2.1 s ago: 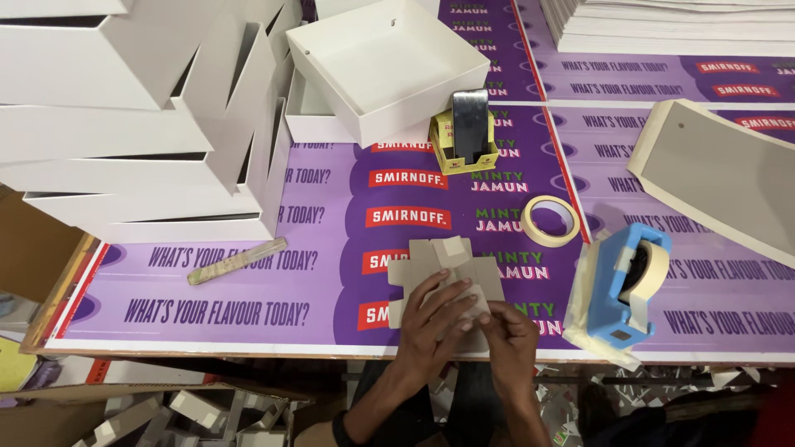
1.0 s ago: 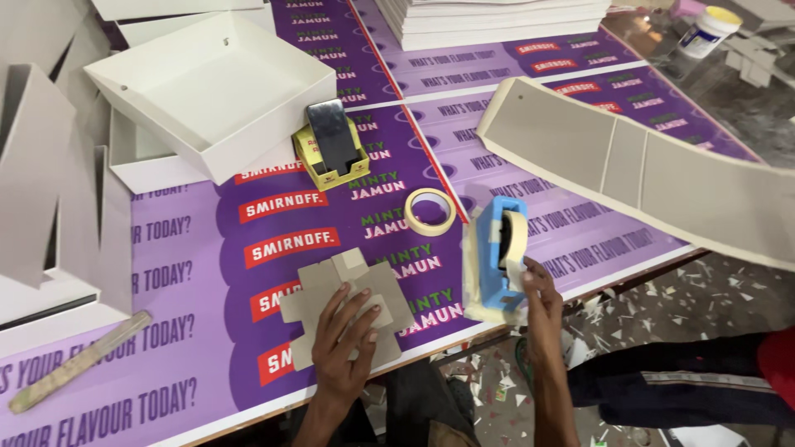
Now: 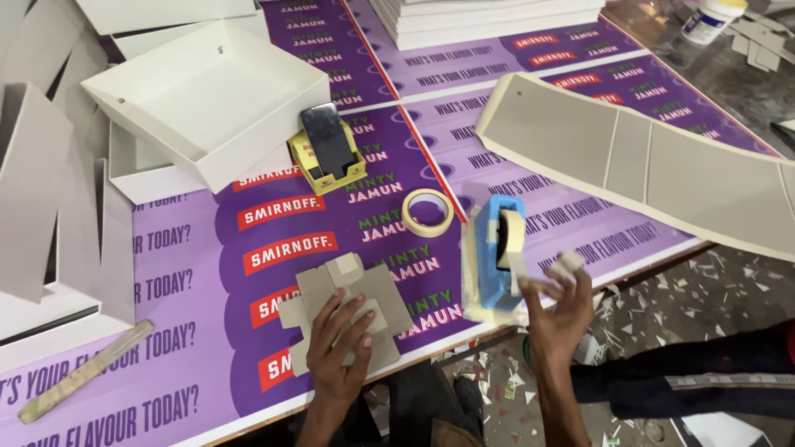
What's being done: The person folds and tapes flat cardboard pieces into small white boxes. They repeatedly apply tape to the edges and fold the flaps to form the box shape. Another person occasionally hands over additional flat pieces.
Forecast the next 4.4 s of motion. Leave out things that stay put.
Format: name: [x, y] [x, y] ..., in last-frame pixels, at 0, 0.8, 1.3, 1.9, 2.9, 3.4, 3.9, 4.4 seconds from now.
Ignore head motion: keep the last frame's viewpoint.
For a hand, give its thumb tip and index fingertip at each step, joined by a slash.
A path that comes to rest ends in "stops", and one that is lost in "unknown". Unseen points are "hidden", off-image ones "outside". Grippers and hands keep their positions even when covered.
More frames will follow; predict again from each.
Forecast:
small grey-white cardboard box: [347, 299] [358, 299] [361, 300] [344, 303] [356, 297] [360, 296] [355, 300] [404, 278]
left hand: [366, 331]/[368, 313] [373, 339]/[375, 318] [372, 338]/[378, 310] [357, 338]/[341, 322] [369, 339]/[363, 327] [374, 344]/[367, 323] [374, 336]/[373, 313] [313, 360]/[301, 334]
right hand: [520, 283]/[554, 264] [429, 362]/[481, 304] [394, 331]/[428, 284] [358, 346]/[379, 296] [376, 349]/[402, 302] [390, 331]/[415, 283] [384, 330]/[399, 284] [422, 307]/[444, 277]

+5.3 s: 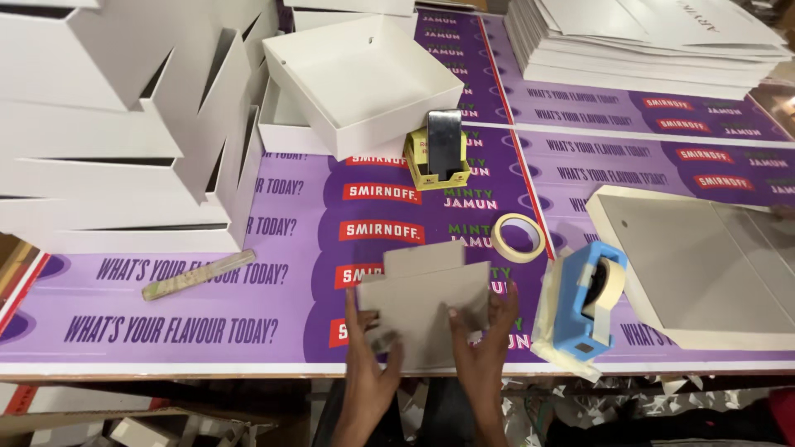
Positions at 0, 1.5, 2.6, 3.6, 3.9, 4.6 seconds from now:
small grey-white cardboard box: [425, 304] [394, 299] [452, 271] [475, 253] [485, 259] [463, 255]
left hand: [399, 339]/[350, 290] [435, 330]/[437, 304] [437, 336]/[440, 320] [427, 331]/[431, 319] stops
right hand: [450, 315]/[500, 287] [449, 329]/[442, 314] [449, 338]/[459, 322] [609, 368]/[616, 379] [602, 321]/[633, 304] [599, 381]/[642, 347]

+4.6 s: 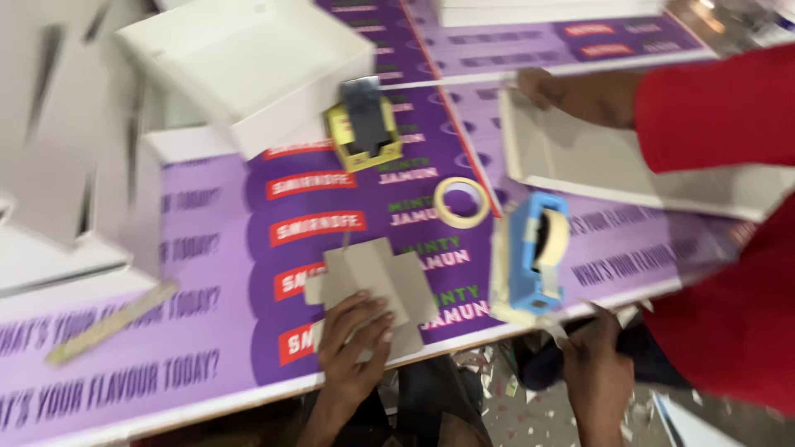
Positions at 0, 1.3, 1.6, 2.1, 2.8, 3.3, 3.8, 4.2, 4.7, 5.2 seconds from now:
small grey-white cardboard box: [370, 286] [370, 292] [352, 302] [396, 286] [402, 287] [397, 275] [407, 327] [398, 346] [385, 285] [375, 288]
left hand: [385, 328]/[387, 314] [384, 346]/[378, 309] [330, 339]/[304, 323] [397, 338]/[387, 310] [410, 339]/[411, 311] [423, 333]/[422, 303] [359, 348]/[343, 328] [397, 347]/[391, 324] [404, 332]/[402, 308] [392, 324]/[391, 311]
right hand: [558, 343]/[594, 304] [396, 335]/[422, 288] [367, 355]/[411, 294] [412, 332]/[427, 292] [433, 333]/[454, 299] [422, 324]/[441, 286] [453, 353]/[468, 317] [447, 356]/[455, 318] [413, 313]/[408, 309] [408, 321]/[401, 315]

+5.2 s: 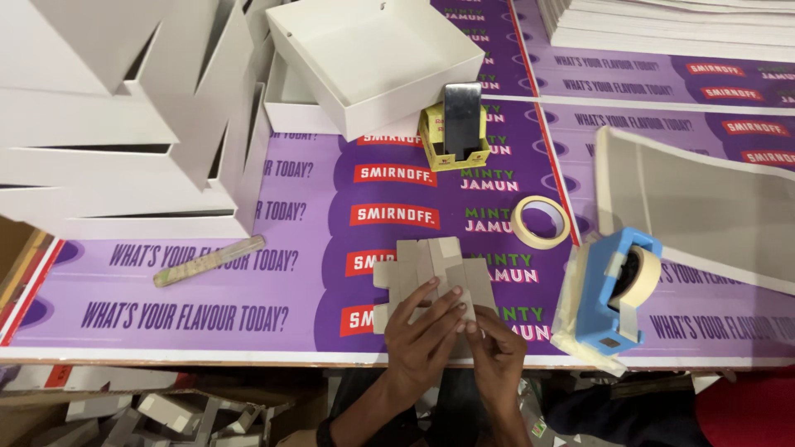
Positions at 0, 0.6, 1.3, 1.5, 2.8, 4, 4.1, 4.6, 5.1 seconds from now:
left hand: [458, 320]/[460, 306] [460, 316]/[463, 302] [455, 318]/[461, 304] [455, 316]/[460, 304] [448, 338]/[462, 306] [444, 323]/[438, 301] [456, 326]/[453, 315] [451, 320]/[457, 313] [464, 328]/[467, 294]
right hand: [470, 322]/[464, 315] [660, 323]/[648, 314] [663, 356]/[673, 351] [647, 323]/[698, 312] [460, 327]/[522, 289] [458, 324]/[491, 277] [457, 325]/[486, 283] [469, 336]/[504, 302] [464, 322]/[487, 286]

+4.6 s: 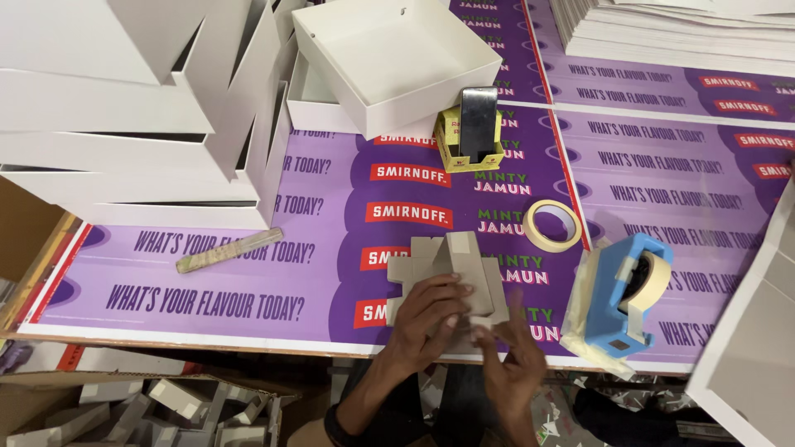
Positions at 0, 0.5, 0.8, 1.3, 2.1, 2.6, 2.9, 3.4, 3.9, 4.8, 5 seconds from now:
small grey-white cardboard box: [465, 278] [467, 274] [462, 276] [523, 286] [76, 419] stops
small grey-white cardboard box: hidden hidden hidden [441, 296] [455, 297] [464, 327] [466, 308] [461, 276] [467, 270] [460, 267] [458, 268]
left hand: [462, 313]/[468, 306] [475, 322]/[478, 288] [479, 320]/[482, 298] [399, 324]/[399, 301] [424, 333]/[374, 276] [414, 304]/[438, 301] [443, 308]/[431, 267] [481, 321]/[482, 306] [480, 311]/[487, 296] [473, 307]/[476, 294] [472, 308]/[475, 295]
right hand: [479, 331]/[514, 298] [475, 316]/[497, 282] [471, 317]/[510, 290] [528, 330]/[565, 310] [488, 303]/[524, 276] [499, 374]/[494, 334] [468, 359]/[468, 347] [480, 315]/[476, 303] [489, 311]/[485, 300] [634, 333]/[633, 338] [653, 366]/[663, 371]

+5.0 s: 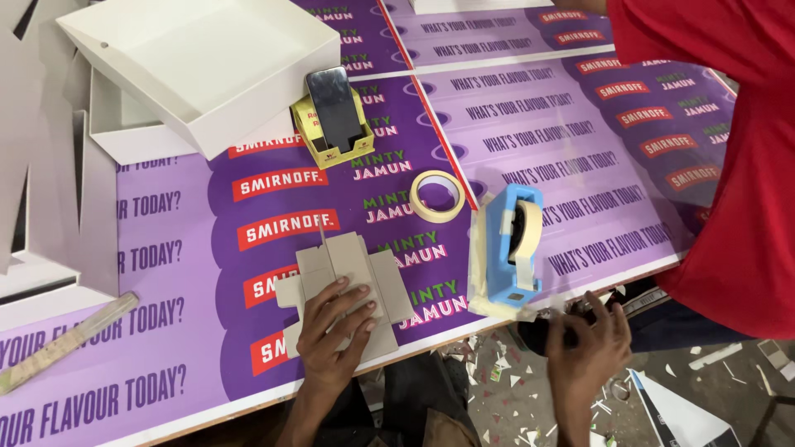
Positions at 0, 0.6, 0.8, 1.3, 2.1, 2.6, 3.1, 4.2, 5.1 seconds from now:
small grey-white cardboard box: [348, 281] [345, 275] [347, 276] [355, 290] [362, 287] [351, 288] [345, 311] [354, 289] [358, 278]
left hand: [374, 318]/[372, 305] [371, 314]/[369, 302] [372, 313]/[371, 302] [379, 374]/[361, 309] [363, 342]/[370, 300] [381, 348]/[352, 302] [319, 353]/[301, 335] [381, 334]/[379, 320] [395, 348]/[379, 311]
right hand: [551, 310]/[560, 311] [530, 298]/[580, 281] [548, 321]/[601, 309] [389, 333]/[438, 272] [384, 322]/[412, 280] [382, 301]/[409, 261] [350, 365]/[418, 313] [401, 340]/[411, 317] [399, 318]/[403, 332]

